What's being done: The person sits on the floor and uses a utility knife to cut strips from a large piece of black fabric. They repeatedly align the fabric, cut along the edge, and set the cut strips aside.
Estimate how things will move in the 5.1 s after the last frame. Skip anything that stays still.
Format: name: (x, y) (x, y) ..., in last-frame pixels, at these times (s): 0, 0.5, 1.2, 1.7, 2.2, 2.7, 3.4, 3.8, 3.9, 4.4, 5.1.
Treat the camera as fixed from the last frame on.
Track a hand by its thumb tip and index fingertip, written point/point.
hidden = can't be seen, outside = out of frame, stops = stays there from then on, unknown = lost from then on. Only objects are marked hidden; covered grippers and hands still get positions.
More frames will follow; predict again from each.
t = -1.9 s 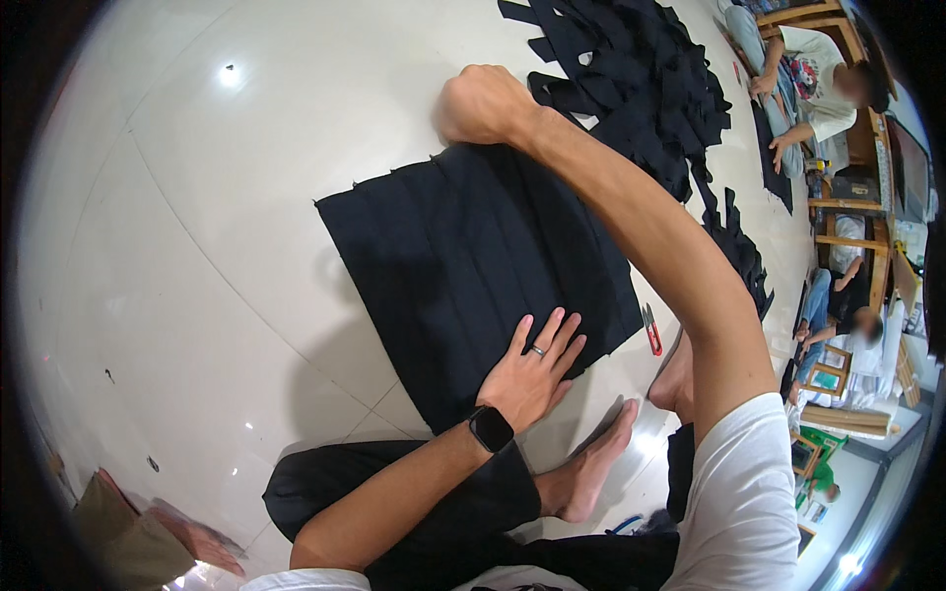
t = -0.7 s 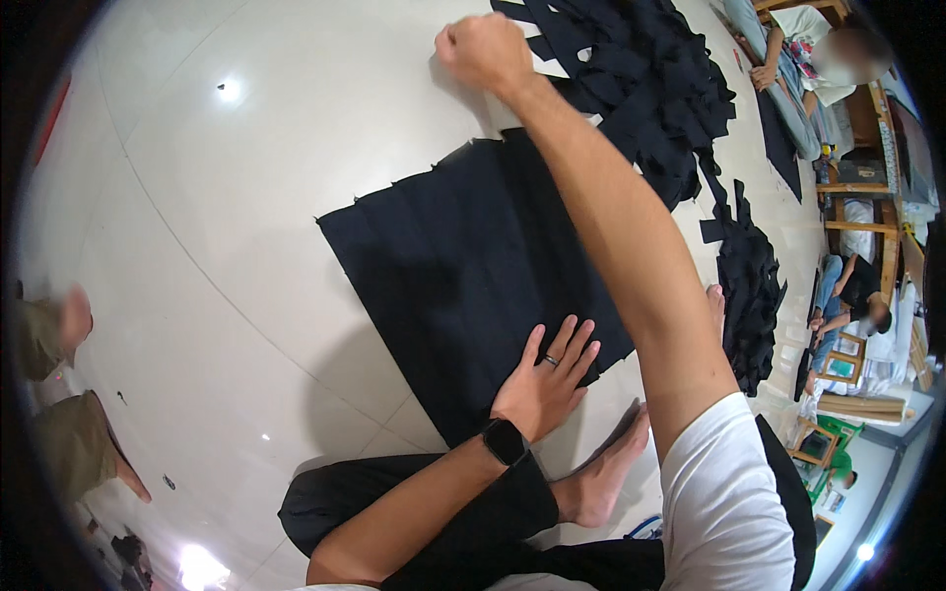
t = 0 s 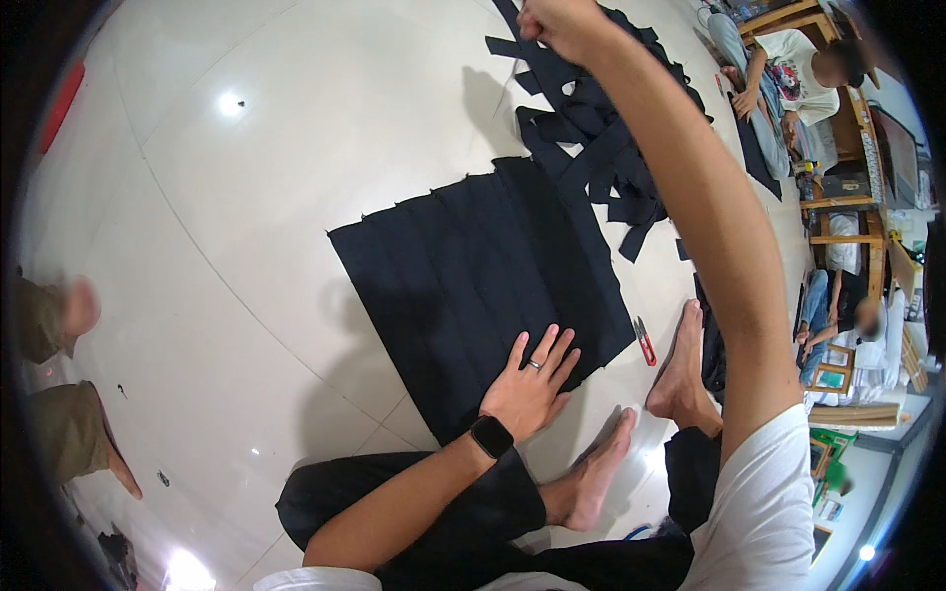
left hand: (571, 395)/(576, 352) (521, 312)/(499, 263) unknown
right hand: outside/(518, 4) (586, 217)/(593, 221) (543, 300)/(552, 303) (538, 291)/(548, 298) (530, 276)/(543, 286) (539, 249)/(547, 263) (532, 283)/(547, 292) (534, 277)/(551, 291) (534, 274)/(550, 290) (567, 361)/(578, 369) (605, 347)/(596, 354)

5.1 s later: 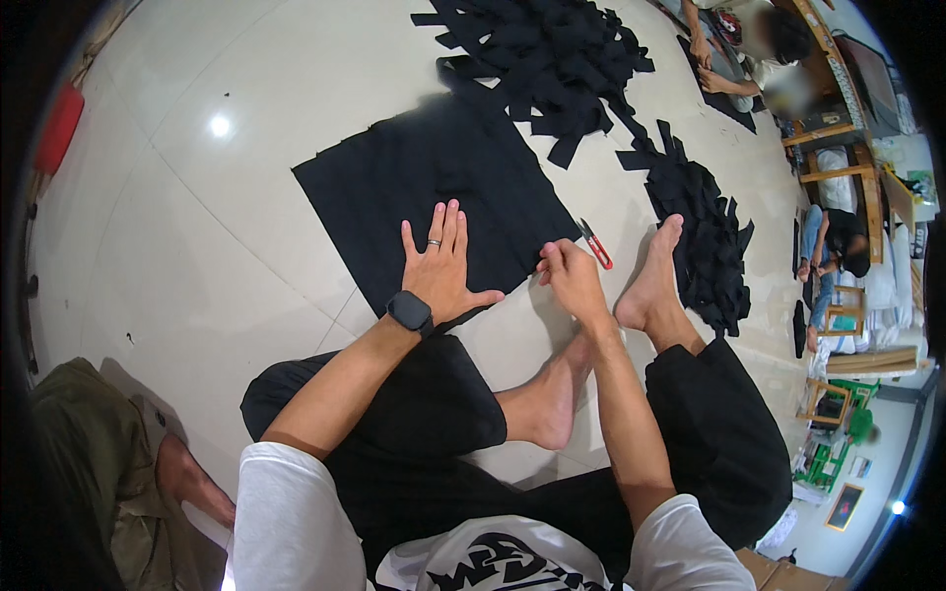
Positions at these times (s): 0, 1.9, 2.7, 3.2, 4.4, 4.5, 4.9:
right hand: (545, 246)/(542, 258) (733, 485)/(745, 487) (811, 468)/(826, 464) (568, 309)/(576, 274) (536, 292)/(548, 245) stops

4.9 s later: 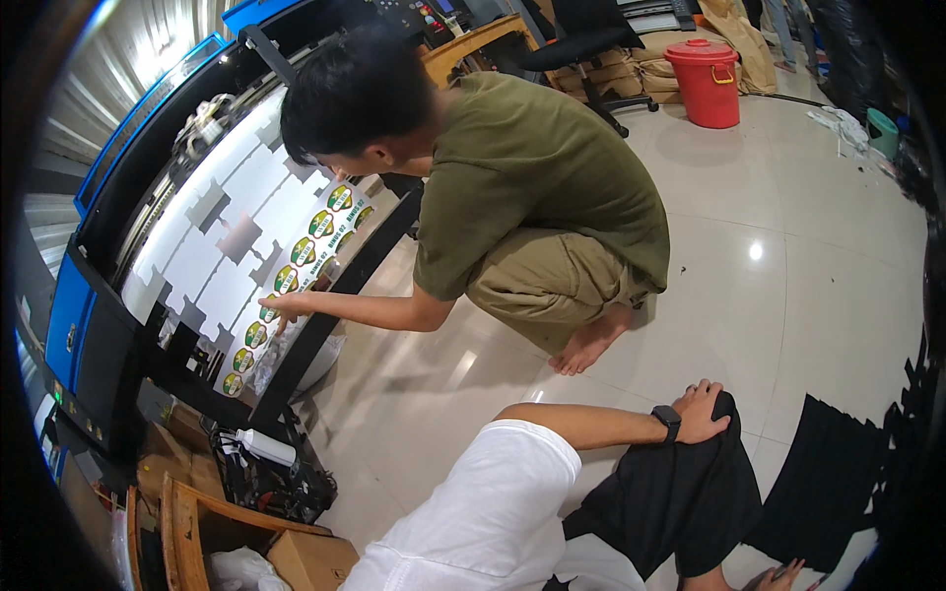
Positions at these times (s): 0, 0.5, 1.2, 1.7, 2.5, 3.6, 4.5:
left hand: (723, 420)/(718, 388) (723, 420)/(717, 388) (754, 451)/(756, 434) (776, 545)/(784, 538) (764, 563)/(772, 566) (778, 559)/(788, 559) (779, 565)/(805, 551)
right hand: (778, 566)/(805, 558) (778, 567)/(801, 556) (773, 579)/(791, 568) (779, 579)/(784, 575) (792, 572)/(784, 577) (781, 573)/(779, 574) (784, 586)/(779, 589)

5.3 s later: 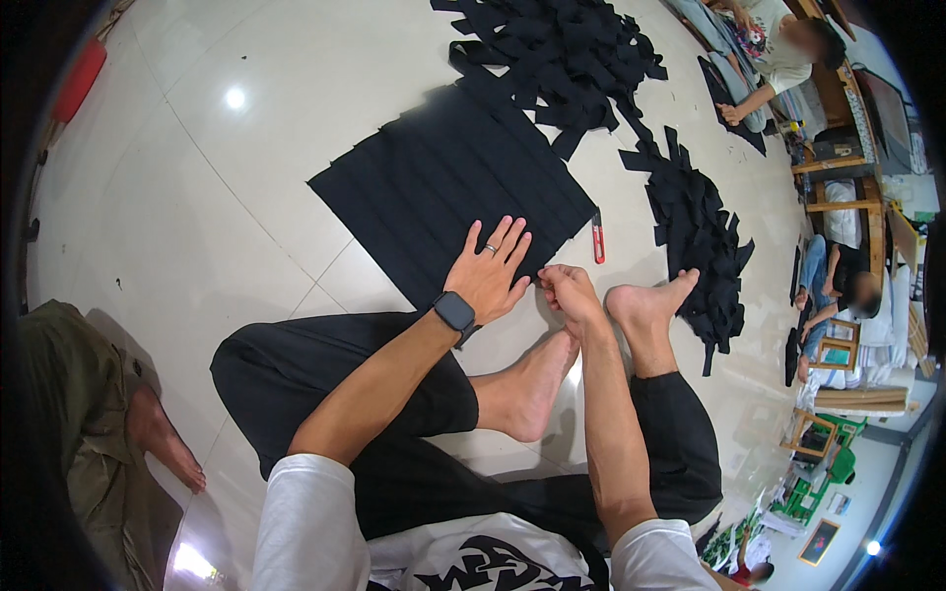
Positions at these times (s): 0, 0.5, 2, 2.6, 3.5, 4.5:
left hand: (524, 279)/(524, 233) (527, 277)/(527, 231) (495, 223)/(457, 174) (491, 216)/(445, 171) (464, 181)/(461, 186) (465, 178)/(462, 182)
right hand: (541, 270)/(537, 276) (558, 269)/(552, 274) (472, 171)/(483, 158) (488, 159)/(500, 163) (484, 162)/(488, 167) (480, 162)/(485, 167)

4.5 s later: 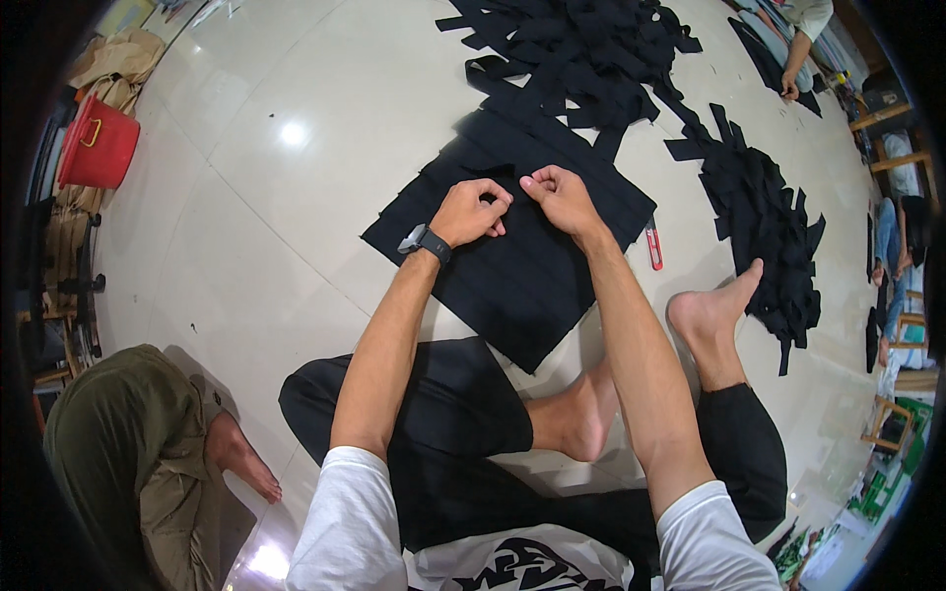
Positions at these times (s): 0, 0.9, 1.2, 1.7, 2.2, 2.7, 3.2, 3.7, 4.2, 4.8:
black fabric panel: (510, 236) (517, 232) (517, 232) (517, 232) (512, 229) (478, 213) stops
left hand: (507, 200)/(507, 203) (495, 205)/(500, 212) (492, 201)/(498, 206) (503, 191)/(500, 193) (510, 259)/(468, 211) (465, 268)/(459, 219) (508, 295)/(502, 247) (507, 298)/(500, 247) (510, 295)/(500, 245) (514, 312)/(501, 245)
right hand: (521, 181)/(529, 183) (516, 272)/(568, 224) (519, 268)/(571, 219) (532, 224)/(536, 210) (515, 198)/(524, 202) (472, 182)/(477, 185) (481, 154)/(480, 161) (487, 181)/(492, 178) (486, 185)/(490, 193) (478, 166)/(481, 177)

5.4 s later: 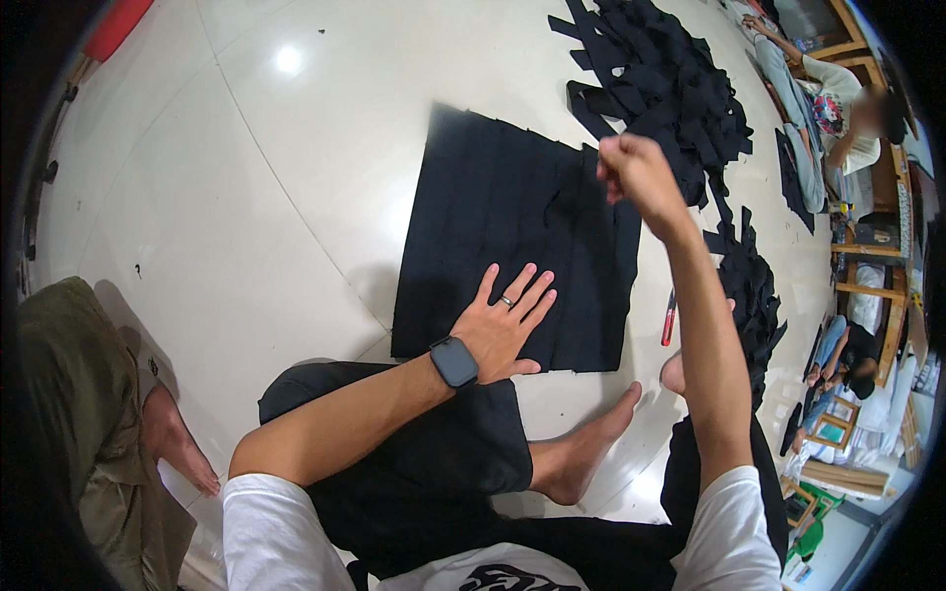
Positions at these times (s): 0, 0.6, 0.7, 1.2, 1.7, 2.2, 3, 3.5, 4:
left hand: (540, 366)/(549, 293) (512, 349)/(526, 269) (504, 336)/(516, 263) (508, 303)/(500, 232) (473, 271)/(467, 206) (341, 264)/(336, 226) (401, 448)/(308, 393) (401, 436)/(310, 371) (403, 417)/(307, 359)
right hand: (600, 141)/(600, 167) (770, 444)/(772, 441) (744, 505)/(745, 503) outside (671, 570)/(686, 561) (751, 442)/(766, 425) (506, 383)/(494, 358) (475, 427)/(466, 396) (466, 436)/(461, 402)

